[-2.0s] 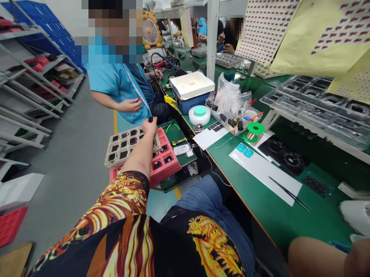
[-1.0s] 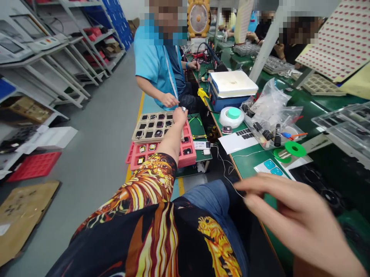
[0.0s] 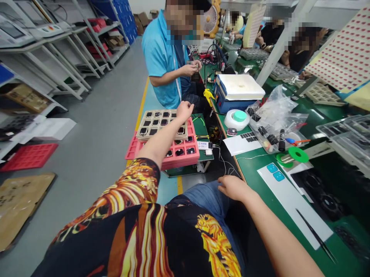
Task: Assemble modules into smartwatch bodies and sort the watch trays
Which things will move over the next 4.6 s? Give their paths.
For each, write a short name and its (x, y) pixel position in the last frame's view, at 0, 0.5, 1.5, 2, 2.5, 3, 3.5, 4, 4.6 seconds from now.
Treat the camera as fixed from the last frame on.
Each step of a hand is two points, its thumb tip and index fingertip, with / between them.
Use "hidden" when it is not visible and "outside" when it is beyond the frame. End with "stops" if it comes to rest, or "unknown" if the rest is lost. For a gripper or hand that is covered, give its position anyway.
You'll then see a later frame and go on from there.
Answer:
black smartwatch body with white label: hidden hidden hidden (166, 125) (221, 160) (223, 162) (225, 160) (223, 157) (222, 157)
left hand: (193, 105)/(190, 108) (163, 135)/(160, 131) (163, 134)/(159, 133) (170, 130)/(169, 126) (219, 163)/(228, 161) (222, 166)/(229, 162) (222, 165)/(219, 164) (219, 163)/(215, 159) (220, 162)/(218, 158)
right hand: (220, 187)/(220, 186) (220, 186)/(220, 185) (219, 187)/(220, 185) (218, 187)/(220, 185) (223, 161)/(218, 161) (223, 163)/(220, 163) (223, 158)/(222, 160) stops

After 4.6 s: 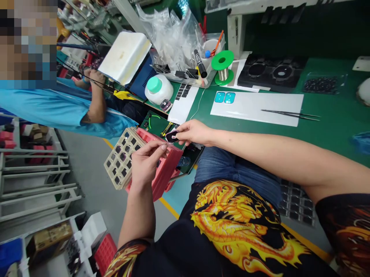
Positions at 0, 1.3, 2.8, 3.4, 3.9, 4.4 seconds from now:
left hand: (167, 146)/(166, 144) (173, 137)/(171, 136) (173, 136)/(173, 135) (174, 138)/(174, 135) (178, 141)/(177, 137) (171, 142)/(177, 141)

